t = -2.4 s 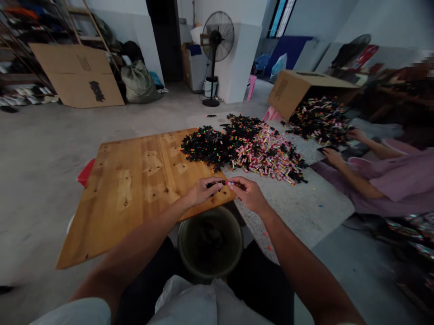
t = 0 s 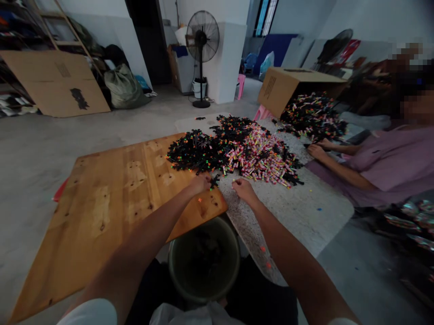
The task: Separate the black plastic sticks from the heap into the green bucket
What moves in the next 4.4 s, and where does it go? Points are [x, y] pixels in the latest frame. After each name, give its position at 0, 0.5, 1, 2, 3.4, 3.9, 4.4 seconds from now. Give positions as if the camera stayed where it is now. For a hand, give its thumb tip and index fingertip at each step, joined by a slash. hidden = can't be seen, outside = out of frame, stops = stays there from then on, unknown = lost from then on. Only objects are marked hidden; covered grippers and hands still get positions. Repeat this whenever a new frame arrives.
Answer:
black plastic stick: hidden [223, 194] [225, 199] [230, 216] hidden hidden hidden
pink patterned tube: hidden [234, 199] [238, 205] [243, 215] hidden hidden hidden
pink patterned tube: hidden hidden hidden hidden [242, 186] [246, 194] [244, 199]
left hand: [212, 185]/[212, 183] [223, 197]/[224, 191] [233, 204]/[232, 203] [240, 224]/[238, 224] [212, 189]/[214, 185] unknown

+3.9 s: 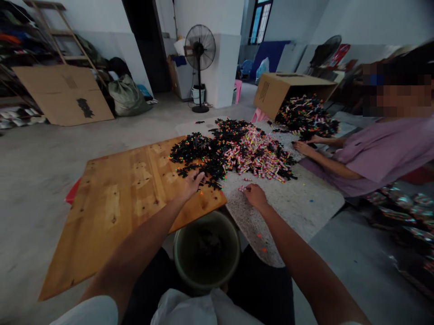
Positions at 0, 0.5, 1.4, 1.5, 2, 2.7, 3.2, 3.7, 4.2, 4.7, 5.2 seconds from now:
black plastic stick: hidden [213, 194] [219, 199] [220, 201] [218, 205] [214, 211] [214, 222] hidden hidden hidden hidden
pink patterned tube: [243, 190] [242, 192] [236, 201] [235, 203] [230, 206] [225, 212] [223, 220] [213, 250] hidden hidden hidden
black plastic stick: hidden hidden hidden hidden hidden hidden hidden hidden hidden [215, 201] [203, 194]
pink patterned tube: hidden hidden hidden hidden hidden hidden hidden hidden [242, 192] [233, 202] [221, 211]

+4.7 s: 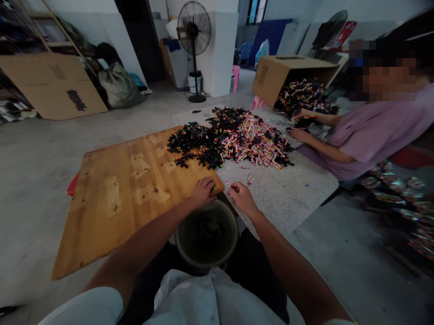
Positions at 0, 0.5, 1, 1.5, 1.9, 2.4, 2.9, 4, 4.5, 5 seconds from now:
black plastic stick: [213, 189] [200, 181] [205, 181] [206, 180] [206, 180] [207, 180] [203, 179] [207, 186] hidden hidden
pink patterned tube: [230, 188] [218, 196] [214, 198] [217, 196] [217, 197] [216, 197] [217, 194] [224, 194] [249, 180] [249, 183]
left hand: [216, 197]/[216, 186] [197, 165]/[198, 162] [199, 163]/[201, 164] [197, 159]/[201, 162] [196, 159]/[200, 162] [197, 159]/[201, 162] [191, 160]/[197, 162] [189, 173]/[198, 170] [215, 169]/[215, 166] [217, 176]/[218, 166]
right hand: [229, 189]/[229, 189] [219, 198]/[217, 197] [216, 201]/[213, 200] [220, 198]/[217, 198] [219, 199]/[216, 198] [219, 199]/[216, 198] [220, 195]/[219, 193] [227, 193]/[225, 193] [247, 183]/[244, 183] [249, 187]/[248, 183]

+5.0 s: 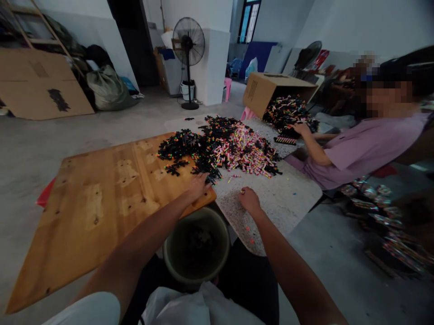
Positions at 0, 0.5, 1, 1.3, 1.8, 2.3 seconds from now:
pink patterned tube: [241, 191] [227, 192] [225, 195] [226, 197] [225, 203] [224, 215]
black plastic stick: hidden [210, 194] [214, 201] [215, 202] [213, 205] [212, 213]
left hand: [210, 184]/[211, 175] [219, 197]/[211, 192] [224, 207]/[221, 195] [223, 208]/[225, 199] [225, 216]/[224, 210] [222, 224]/[221, 224]
right hand: [241, 195]/[240, 191] [228, 191]/[230, 191] [229, 195]/[226, 193] [228, 197]/[227, 196] [229, 203]/[227, 202] [227, 215]/[224, 215]

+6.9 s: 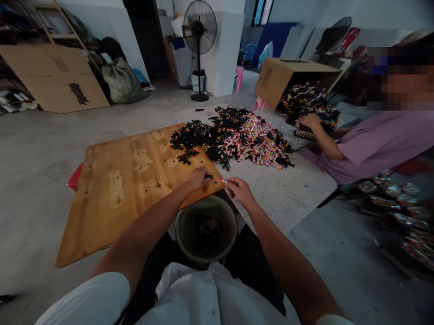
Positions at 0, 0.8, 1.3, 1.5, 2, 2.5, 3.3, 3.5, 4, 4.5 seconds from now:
black plastic stick: [207, 177] [218, 184] [220, 189] [221, 189] [213, 211] hidden hidden hidden hidden hidden
pink patterned tube: [226, 182] [230, 185] [229, 187] [229, 186] [223, 212] hidden hidden hidden hidden hidden
black plastic stick: hidden hidden hidden hidden hidden [189, 155] [209, 183] [212, 185] [214, 190] [216, 192]
pink patterned tube: hidden hidden hidden hidden hidden hidden [220, 181] [222, 183] [224, 188] [224, 189]
left hand: [212, 178]/[210, 178] [227, 190]/[227, 190] [229, 190]/[221, 197] [227, 190]/[221, 194] [220, 216]/[215, 219] [189, 166]/[193, 160] [215, 185]/[216, 188] [218, 188]/[219, 189] [222, 194]/[221, 198] [224, 197]/[222, 203]
right hand: [225, 182]/[225, 185] [232, 183]/[230, 183] [230, 182]/[228, 181] [230, 182]/[229, 182] [227, 199]/[224, 200] [239, 160]/[242, 160] [220, 181]/[220, 181] [222, 183]/[222, 183] [223, 187]/[222, 189] [221, 187]/[221, 191]

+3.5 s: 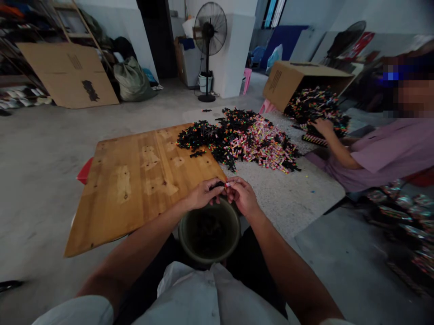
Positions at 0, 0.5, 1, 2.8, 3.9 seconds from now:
black plastic stick: [218, 185] [220, 191] [222, 193] hidden hidden
black plastic stick: hidden hidden hidden [227, 177] [217, 174]
left hand: [224, 188]/[225, 190] [229, 194]/[226, 199] [230, 198]/[227, 203] [229, 183]/[226, 185] [222, 172]/[225, 172]
right hand: [229, 184]/[228, 184] [229, 188]/[229, 189] [228, 188]/[227, 192] [250, 170]/[249, 167] [227, 193]/[226, 193]

